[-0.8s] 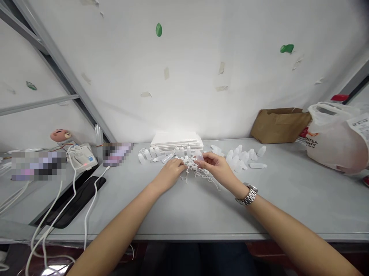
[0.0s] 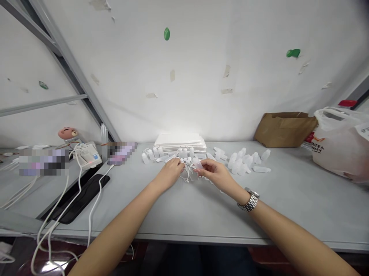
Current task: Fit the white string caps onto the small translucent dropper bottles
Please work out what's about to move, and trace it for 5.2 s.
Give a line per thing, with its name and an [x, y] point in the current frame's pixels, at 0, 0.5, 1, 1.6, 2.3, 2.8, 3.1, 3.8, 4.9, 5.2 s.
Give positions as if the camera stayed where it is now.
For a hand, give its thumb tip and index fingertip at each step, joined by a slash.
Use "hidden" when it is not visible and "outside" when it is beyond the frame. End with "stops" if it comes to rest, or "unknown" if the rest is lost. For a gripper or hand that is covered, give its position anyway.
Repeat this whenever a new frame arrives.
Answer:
small translucent dropper bottle: [198, 164] [197, 165] [193, 169] [194, 169] [194, 166] [193, 167] [195, 168] [193, 167] stops
left hand: [183, 170]/[184, 170] [181, 165]/[185, 162] [183, 158]/[185, 155] [188, 162]/[191, 161] [189, 162]/[190, 160] [188, 161]/[189, 159] [188, 162]/[189, 160] [187, 161]/[188, 160] stops
right hand: [196, 169]/[197, 170] [195, 170]/[196, 172] [193, 175]/[194, 178] [193, 175]/[196, 178] [198, 166]/[198, 167] [195, 167]/[195, 171] [198, 167]/[200, 175] [195, 169]/[197, 173] [195, 171]/[196, 179] [193, 170]/[191, 176]

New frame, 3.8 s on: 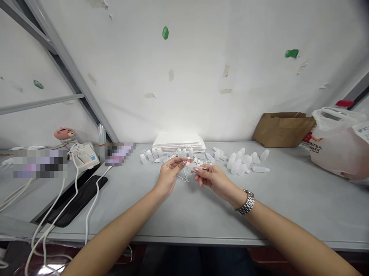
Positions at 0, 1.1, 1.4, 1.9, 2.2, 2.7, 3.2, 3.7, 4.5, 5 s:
small translucent dropper bottle: [192, 168] [190, 169] [191, 167] [200, 160] [196, 162] [195, 166] [193, 169] [192, 171] [191, 169] [194, 168]
left hand: [186, 161]/[187, 160] [186, 161]/[186, 158] [187, 160]/[186, 158] [189, 161]/[196, 170] [190, 163]/[195, 165] [185, 157]/[192, 162] [178, 153]/[191, 162] [187, 164]/[189, 166] [177, 154]/[179, 153] [175, 152]/[179, 153]
right hand: [195, 169]/[196, 174] [194, 172]/[195, 180] [192, 170]/[190, 177] [203, 160]/[197, 165] [199, 164]/[195, 170] [194, 170]/[196, 171] [193, 172]/[193, 174] [192, 174]/[190, 180] [192, 172]/[194, 181] [194, 170]/[197, 177]

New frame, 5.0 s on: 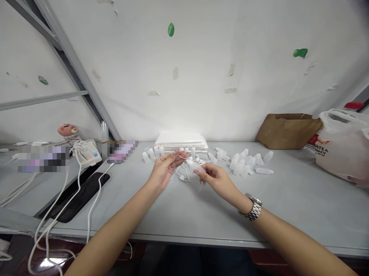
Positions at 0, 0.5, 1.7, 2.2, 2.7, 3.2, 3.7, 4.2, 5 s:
small translucent dropper bottle: [197, 168] [196, 169] [195, 170] [195, 168] [200, 160] [199, 165] [195, 173] [194, 169] [202, 166]
white string cap: [190, 160] [189, 163] [189, 163] [189, 161] [194, 155] [194, 156] [194, 164] [191, 161] [180, 158]
left hand: [178, 151]/[182, 153] [183, 154]/[188, 159] [186, 159]/[189, 159] [181, 155]/[185, 155] [174, 151]/[183, 154] [189, 159]/[194, 155] [192, 164]/[195, 163] [189, 160]/[192, 160] [182, 157]/[183, 159]
right hand: [197, 170]/[199, 177] [196, 172]/[199, 177] [196, 173]/[200, 180] [196, 172]/[201, 179] [202, 162]/[202, 171] [203, 166]/[197, 176] [192, 177]/[199, 178] [194, 173]/[197, 173] [201, 164]/[200, 167]

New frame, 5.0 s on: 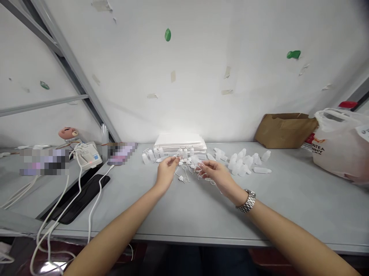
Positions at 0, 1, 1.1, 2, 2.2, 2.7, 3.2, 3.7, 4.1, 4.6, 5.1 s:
small translucent dropper bottle: [200, 166] [197, 165] [197, 165] [194, 165] [194, 167] [195, 169] [193, 168] [194, 168] [193, 167] [193, 164] [191, 164]
white string cap: [179, 159] [189, 166] [189, 166] [188, 162] [189, 163] [190, 163] [189, 163] [189, 163] [188, 161] [194, 159] [197, 162]
left hand: [181, 157]/[182, 160] [191, 164]/[192, 172] [191, 165]/[192, 174] [187, 160]/[191, 159] [188, 161]/[191, 160] [190, 163]/[194, 163] [188, 161]/[192, 160] [192, 165]/[196, 161] [192, 164]/[194, 160] [194, 169]/[193, 157] [192, 167]/[190, 161]
right hand: [199, 164]/[198, 167] [201, 170]/[198, 164] [200, 170]/[198, 165] [196, 169]/[195, 169] [195, 169]/[195, 172] [196, 171]/[196, 176] [196, 171]/[194, 175] [194, 171]/[195, 173] [195, 169]/[191, 172] [202, 165]/[199, 169] [204, 165]/[198, 162]

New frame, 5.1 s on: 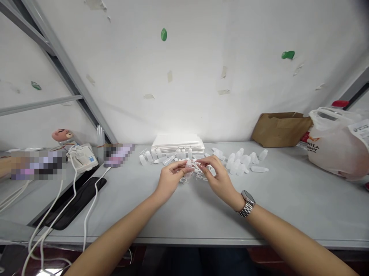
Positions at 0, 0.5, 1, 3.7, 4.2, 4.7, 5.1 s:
small translucent dropper bottle: [189, 164] [191, 166] [191, 167] hidden hidden [224, 135] [204, 157]
white string cap: [195, 163] [193, 163] [192, 165] hidden hidden hidden [185, 170]

